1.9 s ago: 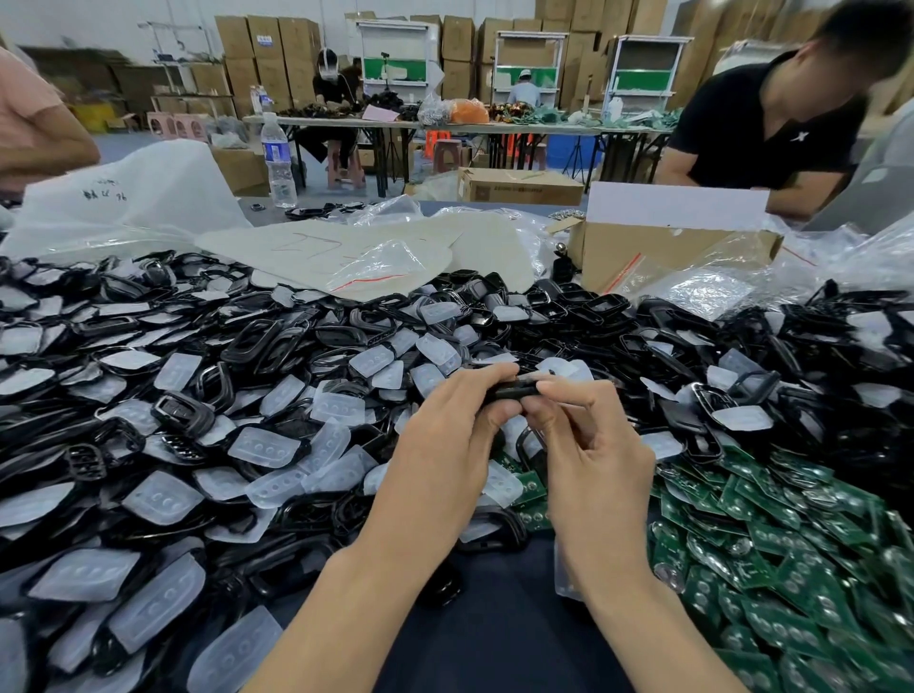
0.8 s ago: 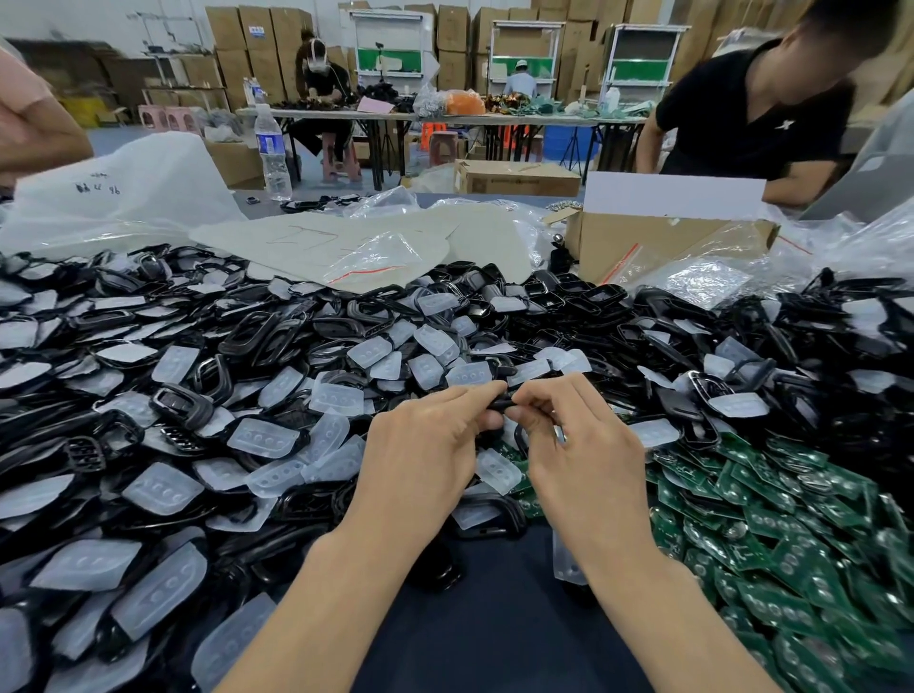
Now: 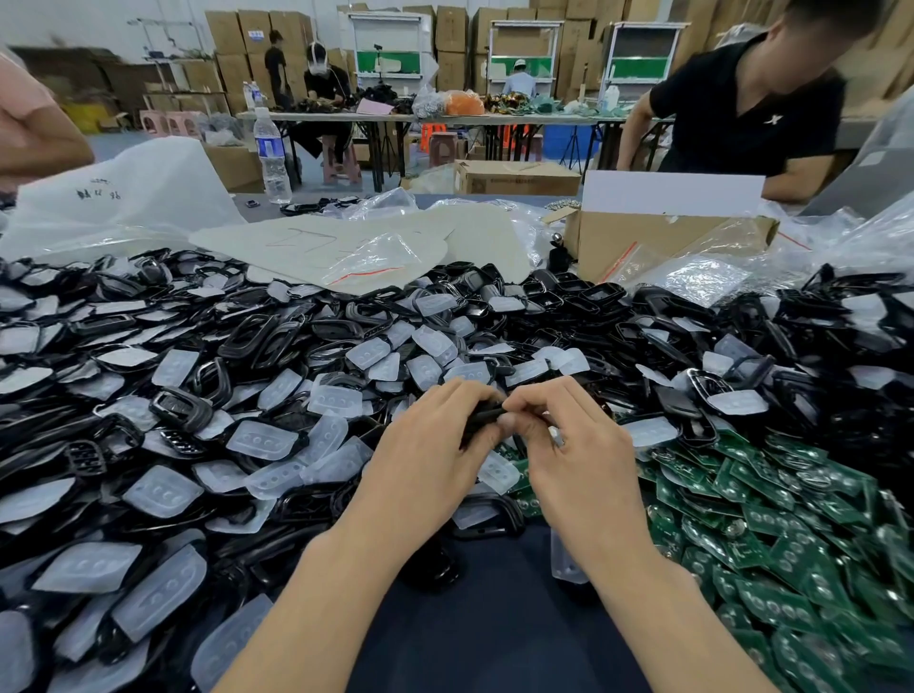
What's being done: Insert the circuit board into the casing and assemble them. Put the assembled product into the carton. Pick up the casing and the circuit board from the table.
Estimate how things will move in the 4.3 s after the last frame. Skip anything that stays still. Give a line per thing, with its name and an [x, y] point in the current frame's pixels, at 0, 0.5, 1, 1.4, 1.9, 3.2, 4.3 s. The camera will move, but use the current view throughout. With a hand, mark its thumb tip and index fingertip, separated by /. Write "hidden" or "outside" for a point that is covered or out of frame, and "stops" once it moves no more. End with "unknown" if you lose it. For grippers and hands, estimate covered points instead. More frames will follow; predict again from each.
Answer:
black key fob: [487, 414] [482, 421] [486, 422] [787, 369] hidden hidden hidden
left hand: [504, 419]/[501, 402] [485, 428]/[489, 432] [485, 432]/[490, 432] [803, 389]/[828, 348] unknown
right hand: [516, 417]/[505, 409] [505, 417]/[492, 415] [512, 418]/[496, 414] [844, 366]/[872, 363] unknown

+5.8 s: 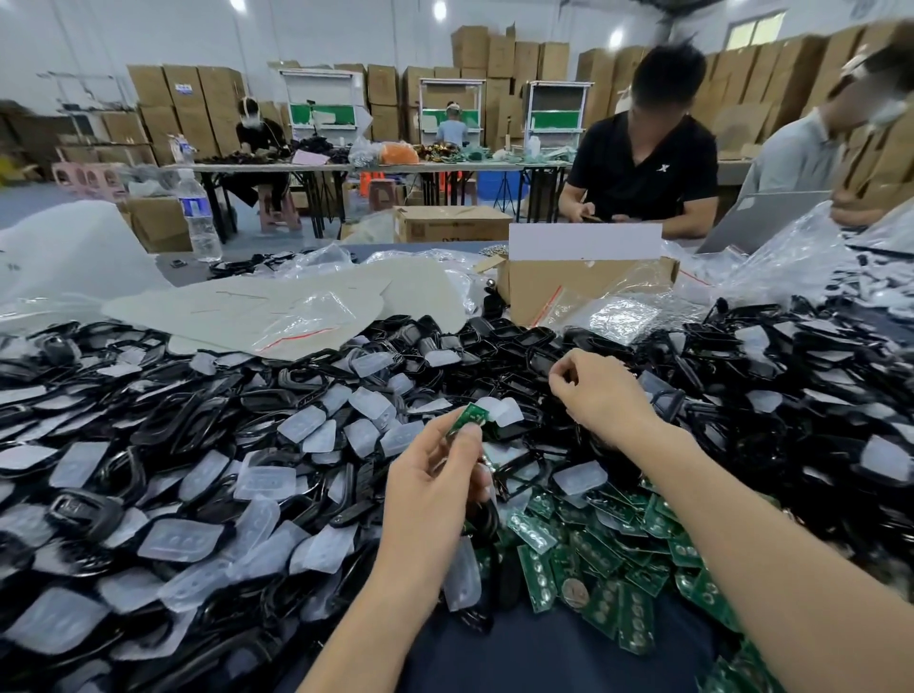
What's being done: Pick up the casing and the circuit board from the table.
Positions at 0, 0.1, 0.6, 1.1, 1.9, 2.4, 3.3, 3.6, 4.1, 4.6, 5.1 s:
green circuit board: [468, 420] [459, 418] [473, 428] [465, 432] [465, 432] [465, 431] [467, 431] [469, 432] [463, 443] outside outside
black casing half: hidden [549, 358] [494, 406] [472, 420] [469, 425] [469, 426] [469, 426] [470, 427] [465, 439] outside outside
left hand: [477, 426]/[489, 420] [461, 418]/[480, 419] [468, 427]/[459, 408] [450, 425]/[444, 420] [455, 420]/[443, 414] [456, 419]/[441, 414] [458, 421]/[445, 399] [459, 424]/[449, 405] [451, 433]/[440, 426] [443, 650]/[430, 636] [274, 557]/[273, 564]
right hand: [555, 372]/[553, 378] [556, 358]/[555, 368] [514, 420]/[513, 393] [489, 441]/[485, 420] [478, 442]/[479, 423] [477, 440]/[480, 420] [480, 438]/[483, 421] [480, 441]/[484, 420] [475, 441]/[478, 427] [353, 420]/[338, 413] [292, 416]/[273, 407]

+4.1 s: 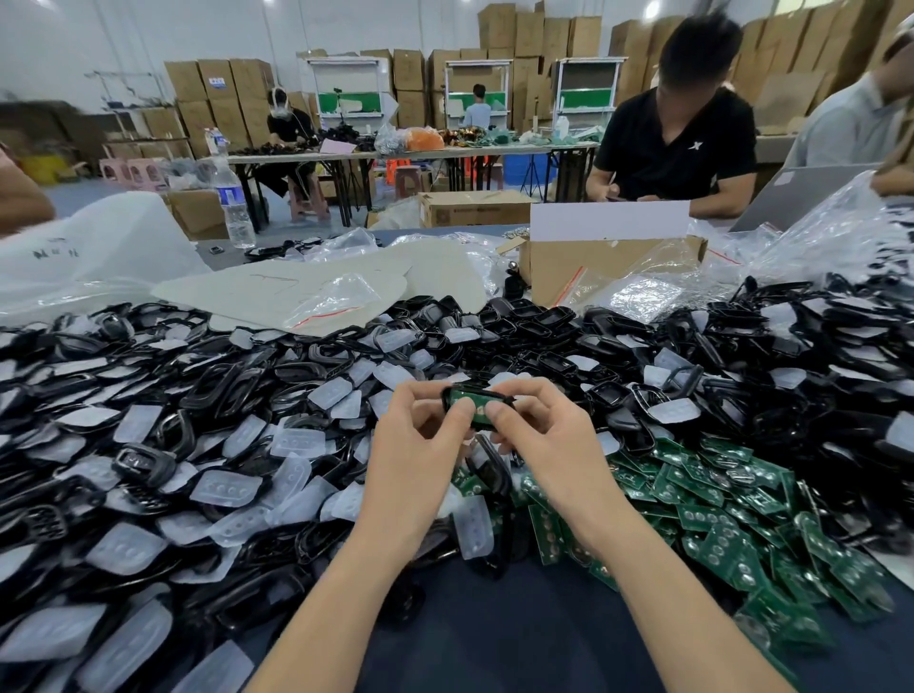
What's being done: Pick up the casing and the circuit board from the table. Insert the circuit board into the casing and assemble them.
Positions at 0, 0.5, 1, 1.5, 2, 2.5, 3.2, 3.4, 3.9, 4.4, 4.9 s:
green circuit board: [476, 407] [467, 628] [450, 631] stops
black casing half: [477, 403] [471, 634] [453, 636] stops
left hand: [465, 399]/[454, 392] [453, 589]/[442, 577] [303, 500]/[302, 508] [198, 405]/[209, 407] [227, 411]/[216, 398] [192, 382]/[190, 389] outside outside outside outside outside
right hand: [487, 406]/[490, 393] [373, 381]/[359, 375] [318, 378]/[301, 370] [346, 330]/[323, 321] [408, 314]/[388, 304] [475, 319]/[453, 308] [183, 352]/[156, 347] [71, 366]/[53, 363] [51, 332]/[31, 330] [96, 328]/[73, 326] [154, 326]/[132, 320]

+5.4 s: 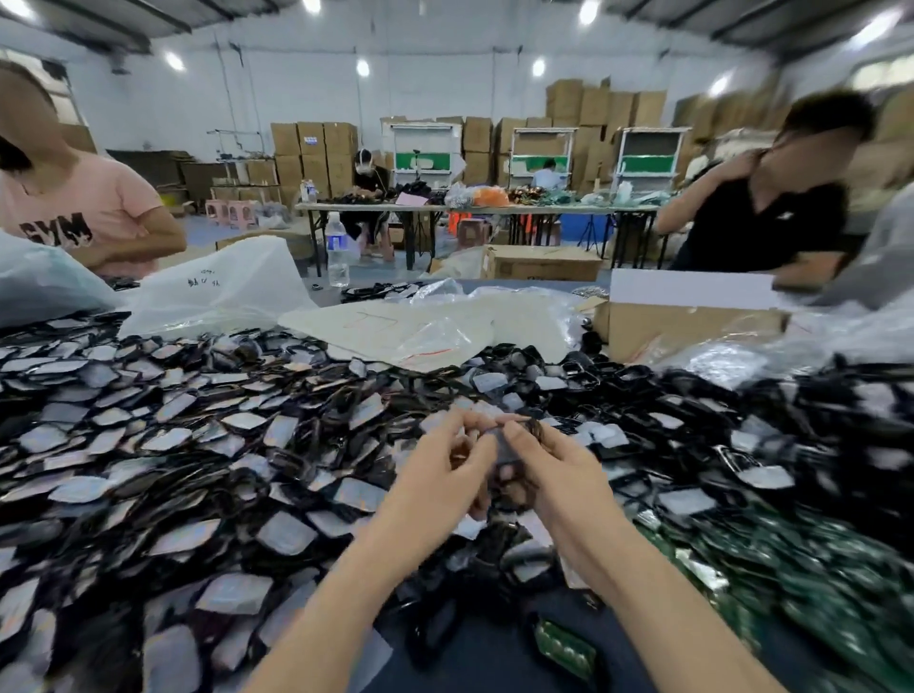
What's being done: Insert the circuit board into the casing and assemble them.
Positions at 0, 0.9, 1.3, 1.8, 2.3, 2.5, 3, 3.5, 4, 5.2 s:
green circuit board: [566, 649] [566, 649] [566, 649] [566, 649] [566, 649] [566, 649] [566, 649] [566, 649] [566, 649] [592, 465]
black casing half: [568, 653] [568, 653] [568, 653] [568, 653] [568, 653] [568, 653] [568, 653] [568, 653] [568, 653] [597, 468]
black casing half with translucent button pad: [497, 444] [580, 476] [591, 480] [594, 480] [575, 477] [578, 479] [578, 492] [582, 486] [544, 465] [527, 440]
left hand: [494, 436]/[504, 438] [554, 475]/[572, 459] [568, 474]/[580, 468] [582, 476]/[581, 472] [553, 467]/[559, 465] [561, 474]/[573, 465] [559, 488]/[573, 484] [564, 480]/[578, 475] [525, 465]/[521, 470] [526, 449]/[519, 436]
right hand: [503, 424]/[483, 426] [580, 474]/[574, 460] [573, 481]/[568, 469] [574, 478]/[567, 464] [583, 473]/[569, 461] [590, 472]/[575, 463] [572, 500]/[573, 475] [594, 470]/[581, 468] [585, 501]/[583, 515] [568, 465]/[562, 452]

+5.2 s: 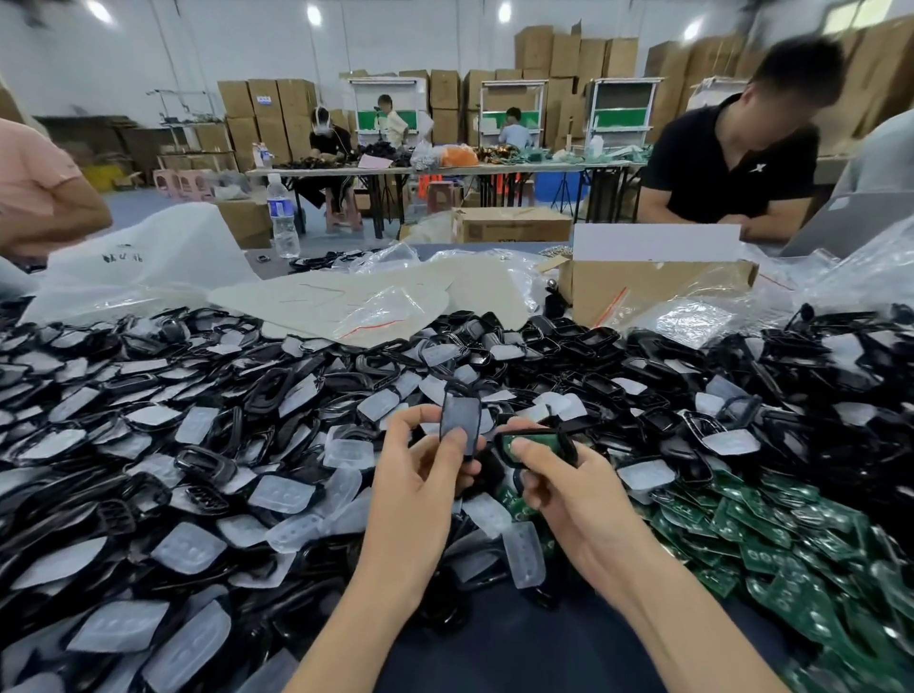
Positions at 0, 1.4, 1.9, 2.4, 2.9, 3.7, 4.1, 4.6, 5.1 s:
green circuit board: [533, 444] [526, 461] [522, 462] [521, 457] hidden hidden hidden hidden hidden
black casing half: [538, 447] [529, 459] [528, 458] [527, 454] [532, 448] [515, 456] [514, 460] [506, 457] [506, 459]
black casing half with translucent button pad: [460, 420] [494, 443] [499, 446] [501, 449] [524, 442] [512, 448] [511, 453] [503, 450] [503, 450]
left hand: [459, 431]/[450, 417] [491, 458]/[486, 443] [491, 466]/[496, 451] [488, 469]/[500, 458] [498, 470]/[516, 445] [512, 471]/[504, 457] [510, 474]/[497, 473] [514, 465]/[513, 444] [490, 457]/[499, 453]
right hand: [506, 446]/[501, 431] [500, 468]/[495, 465] [494, 467]/[488, 472] [505, 462]/[483, 466] [510, 437]/[489, 451] [534, 423]/[485, 439] [532, 427]/[486, 447] [520, 422]/[481, 447] [522, 428]/[489, 456]

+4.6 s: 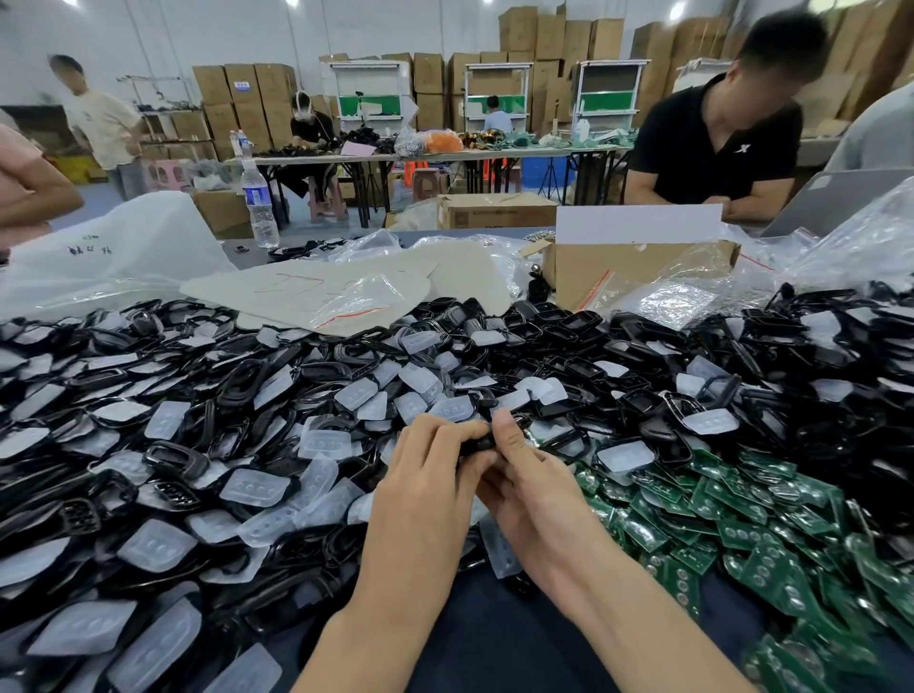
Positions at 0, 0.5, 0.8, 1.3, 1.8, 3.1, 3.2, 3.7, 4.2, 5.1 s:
black casing half: [480, 443] [481, 445] [476, 435] [488, 429] [484, 434] [476, 441] [475, 441] [464, 427] [470, 428] [474, 437]
black casing half with translucent button pad: [477, 436] [478, 436] [478, 426] [487, 422] [483, 427] [475, 435] [474, 436] [463, 417] [468, 419] [474, 431]
left hand: [488, 450]/[487, 430] [466, 444]/[474, 439] [489, 438]/[488, 429] [471, 436]/[489, 421] [490, 445]/[489, 420] [482, 448]/[487, 438] [481, 446]/[488, 437] [461, 421]/[473, 399] [455, 428]/[460, 412] [441, 450]/[460, 440]
right hand: [494, 406]/[454, 434] [495, 412]/[463, 442] [498, 412]/[467, 424] [517, 410]/[475, 395] [520, 409]/[477, 392] [498, 422]/[470, 391] [497, 424]/[472, 391] [481, 428]/[461, 391] [485, 432]/[473, 410] [488, 442]/[473, 427]

